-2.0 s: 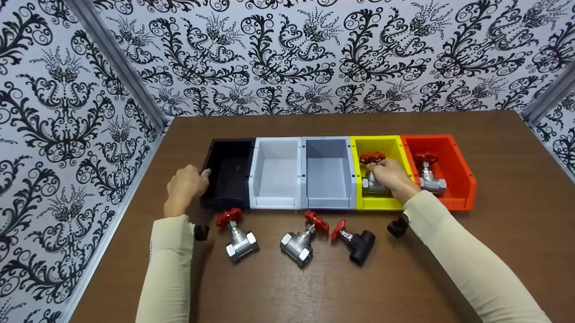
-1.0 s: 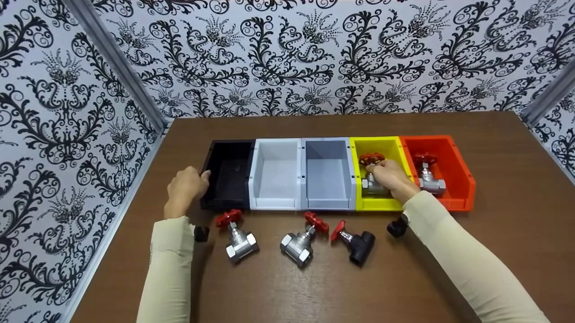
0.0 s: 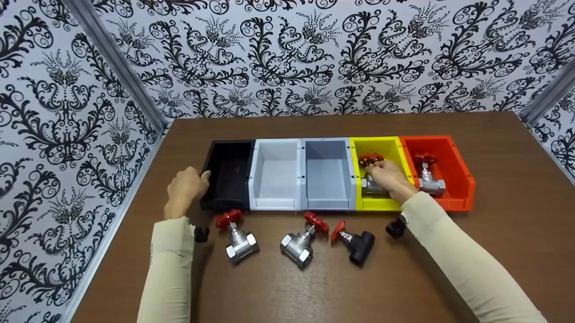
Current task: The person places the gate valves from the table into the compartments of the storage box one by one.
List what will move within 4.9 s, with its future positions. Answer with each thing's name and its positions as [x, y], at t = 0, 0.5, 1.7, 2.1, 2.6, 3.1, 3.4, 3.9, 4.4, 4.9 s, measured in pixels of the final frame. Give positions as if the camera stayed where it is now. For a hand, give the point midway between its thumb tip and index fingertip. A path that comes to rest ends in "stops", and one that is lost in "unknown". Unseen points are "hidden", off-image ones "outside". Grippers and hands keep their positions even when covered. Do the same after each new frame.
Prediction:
right hand: [370, 174] [370, 173] [367, 169] [363, 176] [354, 202] [350, 223] [350, 228] [347, 234] [347, 236] [346, 238]

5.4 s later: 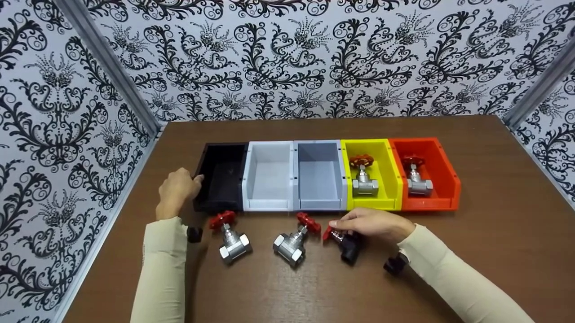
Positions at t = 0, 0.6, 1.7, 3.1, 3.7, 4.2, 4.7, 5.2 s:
black gate valve with red handwheel: [345, 242] [345, 242] [346, 235] [343, 231] [337, 217] [335, 212] [335, 202] [331, 196]
right hand: [339, 235] [336, 240] [339, 233] [333, 228] [331, 212] [330, 206] [332, 196] [327, 191]

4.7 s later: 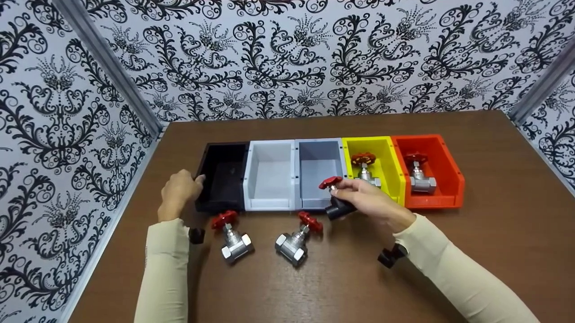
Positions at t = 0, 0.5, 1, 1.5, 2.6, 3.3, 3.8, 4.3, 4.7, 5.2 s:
black gate valve with red handwheel: [337, 201] [332, 195] [329, 191] [326, 185] [320, 180] [318, 180] stops
right hand: [333, 195] [328, 190] [328, 185] [324, 181] [320, 175] [320, 175] [320, 174] stops

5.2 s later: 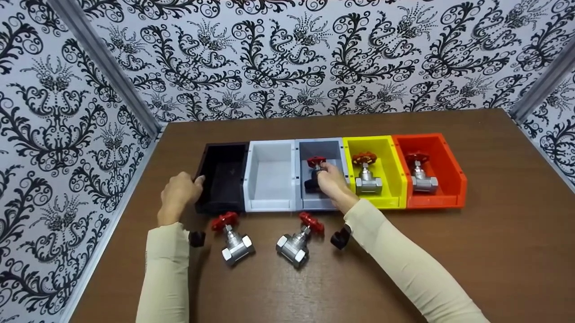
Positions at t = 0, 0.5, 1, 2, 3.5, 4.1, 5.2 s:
right hand: [321, 170] [321, 169] [322, 169] [316, 170] [312, 172] [313, 173] [350, 162]

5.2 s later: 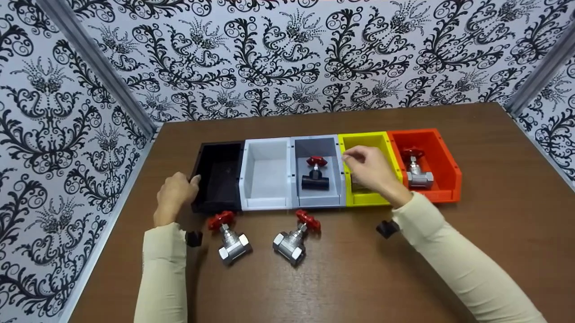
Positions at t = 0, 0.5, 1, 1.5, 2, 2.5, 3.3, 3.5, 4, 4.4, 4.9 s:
right hand: [345, 159] [388, 147] [428, 141] [450, 148] [448, 157] [447, 160] stops

